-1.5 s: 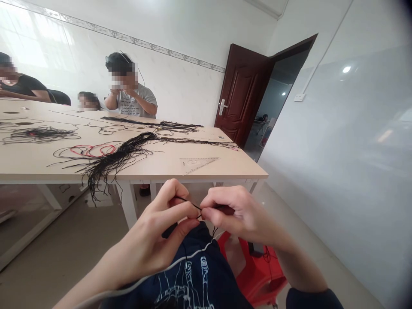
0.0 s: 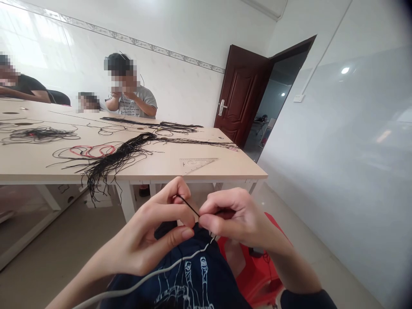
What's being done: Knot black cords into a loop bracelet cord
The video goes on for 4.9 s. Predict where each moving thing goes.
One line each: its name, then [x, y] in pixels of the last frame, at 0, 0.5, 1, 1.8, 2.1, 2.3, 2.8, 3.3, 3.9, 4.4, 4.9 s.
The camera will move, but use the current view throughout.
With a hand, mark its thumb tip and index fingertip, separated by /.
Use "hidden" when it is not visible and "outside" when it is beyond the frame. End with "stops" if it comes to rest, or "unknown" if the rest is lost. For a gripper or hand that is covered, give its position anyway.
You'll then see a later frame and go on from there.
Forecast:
black bracelet cord: [198, 216] [205, 201] [218, 167] [202, 190] [202, 189] [203, 190] [204, 189] [205, 190] [204, 197] [200, 205] [199, 213]
left hand: [191, 221]/[188, 241] [187, 216]/[188, 224] [165, 230]/[165, 233] [193, 200]/[197, 206] [182, 203]/[185, 209] [187, 193]/[188, 195] [189, 208]/[189, 211] [190, 217]/[199, 221] [204, 232]/[202, 229] [194, 225]/[201, 213] [193, 212]/[193, 203]
right hand: [200, 222]/[202, 231] [208, 202]/[208, 212] [222, 166]/[218, 174] [204, 189]/[200, 196] [204, 187]/[203, 197] [206, 190]/[204, 202] [206, 189]/[212, 204] [206, 188]/[213, 197] [204, 190]/[205, 201] [198, 211]/[198, 208] [199, 213]/[199, 213]

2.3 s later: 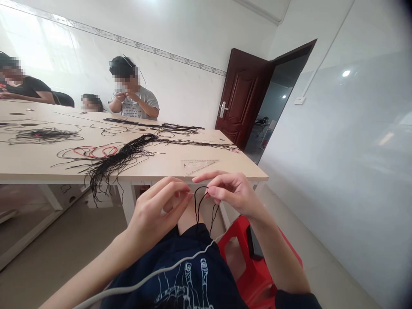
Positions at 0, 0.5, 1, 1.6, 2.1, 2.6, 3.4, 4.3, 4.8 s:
black bracelet cord: [205, 191] [206, 189] [207, 191] [206, 197] [202, 205] [201, 213] [199, 209] [199, 212] [209, 214]
left hand: [189, 193]/[190, 195] [191, 208]/[191, 211] [192, 217]/[201, 221] [206, 232]/[203, 229] [196, 224]/[203, 212] [195, 212]/[195, 203] [195, 204]/[198, 204] [195, 206]/[200, 205] [179, 177]/[176, 178]
right hand: [207, 190]/[206, 202] [208, 189]/[213, 204] [207, 188]/[215, 198] [206, 190]/[207, 201] [200, 211]/[200, 208] [201, 212]/[201, 213] [200, 215]/[200, 211] [202, 213]/[194, 217] [212, 217]/[209, 223]

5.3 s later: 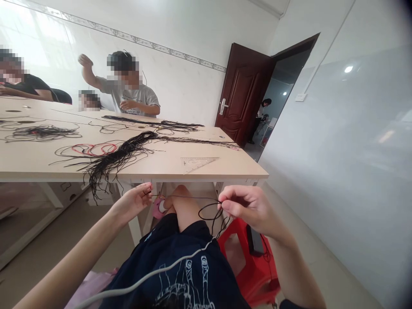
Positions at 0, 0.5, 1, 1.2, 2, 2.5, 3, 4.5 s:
black bracelet cord: [215, 207] [212, 204] [213, 202] [211, 205] [203, 202] [204, 199] [201, 195] [209, 183]
left hand: [153, 182]/[155, 188] [158, 200]/[152, 201] [191, 230]/[200, 228] [163, 237]/[190, 223] [207, 191]/[200, 179] [185, 197]/[186, 190] [206, 205]/[203, 206] [200, 194]/[205, 201]
right hand: [220, 202]/[220, 211] [215, 199]/[215, 206] [218, 197]/[217, 203] [216, 200]/[216, 207] [210, 201]/[209, 206] [209, 198]/[206, 201] [204, 200]/[202, 202] [216, 178]/[212, 182]

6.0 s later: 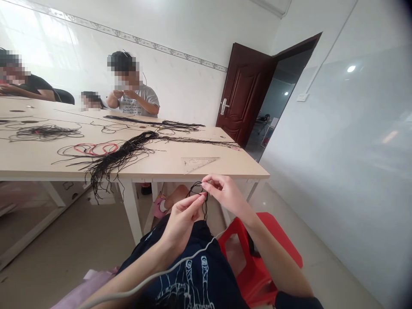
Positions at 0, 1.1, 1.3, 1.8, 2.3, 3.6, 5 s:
black bracelet cord: [202, 189] [208, 184] [207, 187] [203, 189] [207, 189] [203, 202] [204, 204]
left hand: [206, 195]/[208, 198] [199, 202]/[197, 190] [206, 196]/[202, 191] [210, 195]/[208, 199] [191, 196]/[189, 206] [197, 192]/[202, 196] [180, 184]/[169, 206]
right hand: [202, 184]/[201, 188] [211, 176]/[211, 181] [209, 178]/[209, 183] [203, 184]/[203, 189] [209, 183]/[210, 190] [201, 199]/[200, 205] [206, 206]/[204, 213]

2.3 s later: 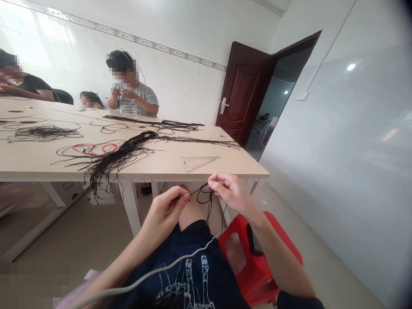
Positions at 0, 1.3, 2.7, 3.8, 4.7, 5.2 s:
black bracelet cord: [207, 189] [203, 201] [203, 204] [203, 207] [204, 201] [203, 203]
left hand: [190, 196]/[188, 205] [196, 191]/[201, 196] [178, 184]/[168, 206] [177, 196]/[182, 188] [195, 208]/[189, 203] [196, 203]/[194, 198]
right hand: [209, 182]/[210, 190] [201, 199]/[199, 205] [206, 206]/[204, 213] [205, 205]/[204, 213] [208, 198]/[206, 206] [205, 200]/[204, 208]

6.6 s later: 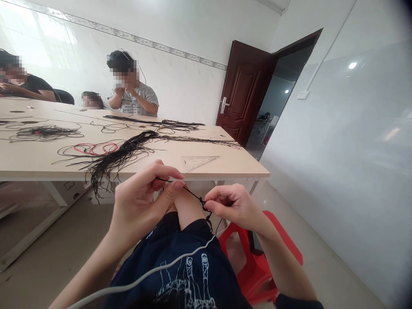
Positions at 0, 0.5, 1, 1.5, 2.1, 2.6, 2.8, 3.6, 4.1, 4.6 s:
black bracelet cord: [203, 203] [201, 203] [201, 192] [202, 188] [204, 187] [201, 188] stops
left hand: [180, 183]/[184, 182] [181, 176]/[179, 170] [203, 198]/[203, 201] [207, 204]/[210, 209] [201, 208]/[201, 214] [201, 196]/[201, 200] [201, 197]/[202, 201] [196, 196]/[200, 196] [195, 194]/[197, 195] [203, 198]/[198, 194]
right hand: [204, 207]/[204, 211] [203, 207]/[203, 212] [201, 191]/[199, 195] [204, 185]/[200, 190] [206, 185]/[204, 190] [203, 188]/[201, 192] [203, 189]/[201, 193] [204, 189]/[201, 194] [204, 191]/[203, 197] [204, 192]/[202, 198]

